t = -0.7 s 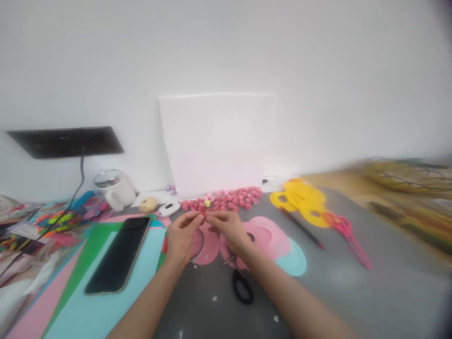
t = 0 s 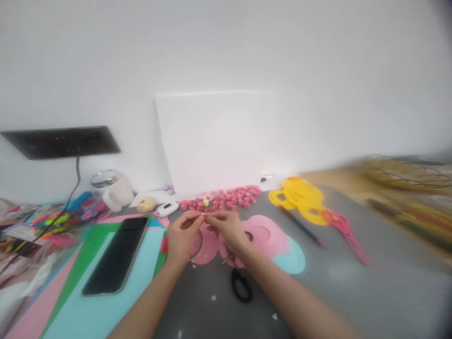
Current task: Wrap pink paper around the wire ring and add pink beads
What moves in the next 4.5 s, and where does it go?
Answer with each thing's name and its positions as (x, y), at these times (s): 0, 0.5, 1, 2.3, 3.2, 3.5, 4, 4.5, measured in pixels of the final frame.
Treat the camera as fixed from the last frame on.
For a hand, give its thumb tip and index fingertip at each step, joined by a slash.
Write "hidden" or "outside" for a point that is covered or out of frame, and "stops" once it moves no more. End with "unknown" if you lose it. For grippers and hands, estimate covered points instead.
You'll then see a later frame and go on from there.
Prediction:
wire ring with pink paper strip: (201, 228) (203, 226) (202, 225) (201, 228) (194, 225) (192, 228) stops
left hand: (204, 217)/(201, 215) (208, 220)/(204, 215) (205, 219)/(205, 214) (202, 217)/(199, 212) (192, 213)/(189, 209) (191, 215)/(188, 209) stops
right hand: (204, 217)/(202, 218) (210, 219)/(208, 223) (206, 220)/(203, 224) (208, 219)/(202, 218) (203, 221)/(201, 219) (197, 225)/(199, 222) (193, 227)/(195, 215) (197, 235)/(192, 223)

